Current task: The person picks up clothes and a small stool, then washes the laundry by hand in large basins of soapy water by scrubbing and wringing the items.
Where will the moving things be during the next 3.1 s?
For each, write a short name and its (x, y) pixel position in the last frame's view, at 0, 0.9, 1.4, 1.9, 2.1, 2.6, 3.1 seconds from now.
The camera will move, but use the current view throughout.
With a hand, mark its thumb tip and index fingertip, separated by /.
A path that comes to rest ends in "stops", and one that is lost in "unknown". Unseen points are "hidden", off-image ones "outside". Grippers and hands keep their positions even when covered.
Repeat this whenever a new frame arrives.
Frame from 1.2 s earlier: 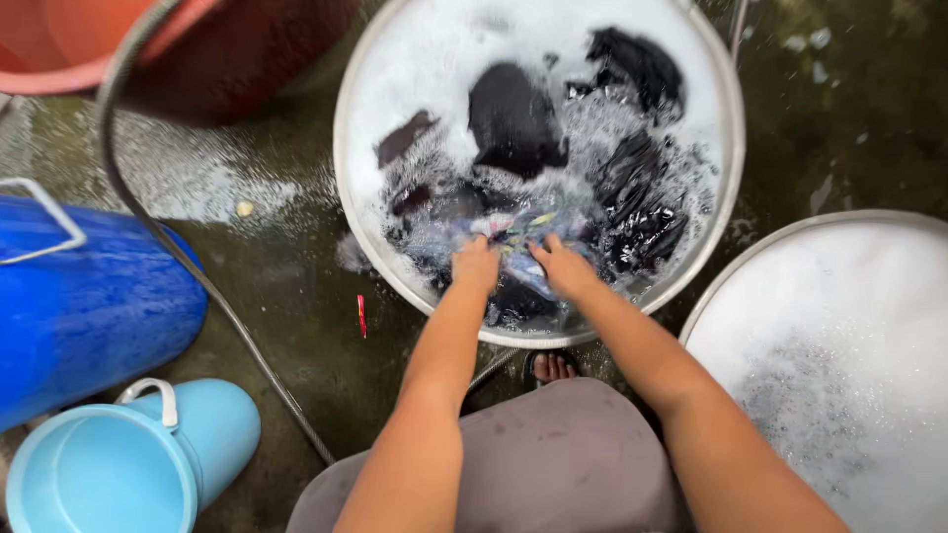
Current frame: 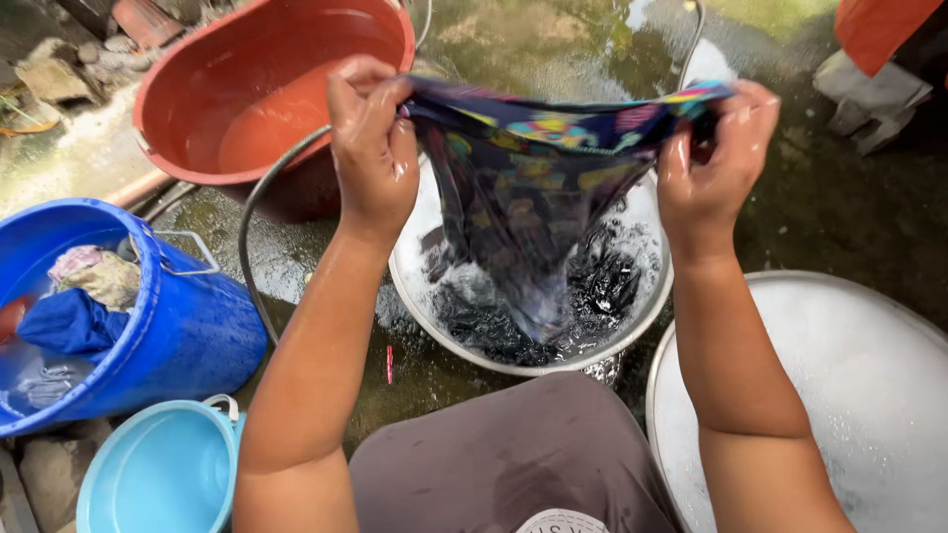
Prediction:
dark colorful patterned garment: (541, 185) (542, 299) (549, 285) (559, 271) (510, 243) (485, 261) (474, 279)
left hand: (398, 121)/(412, 91) (513, 325)/(512, 319) (543, 242)/(545, 220) (511, 266)/(492, 249) (501, 266)/(492, 219) (398, 262)/(437, 230) (403, 252)/(437, 234)
right hand: (687, 132)/(696, 113) (576, 319)/(576, 316) (539, 245)/(540, 229) (605, 215)/(601, 217) (546, 254)/(542, 283) (546, 232)/(520, 226) (534, 252)/(482, 271)

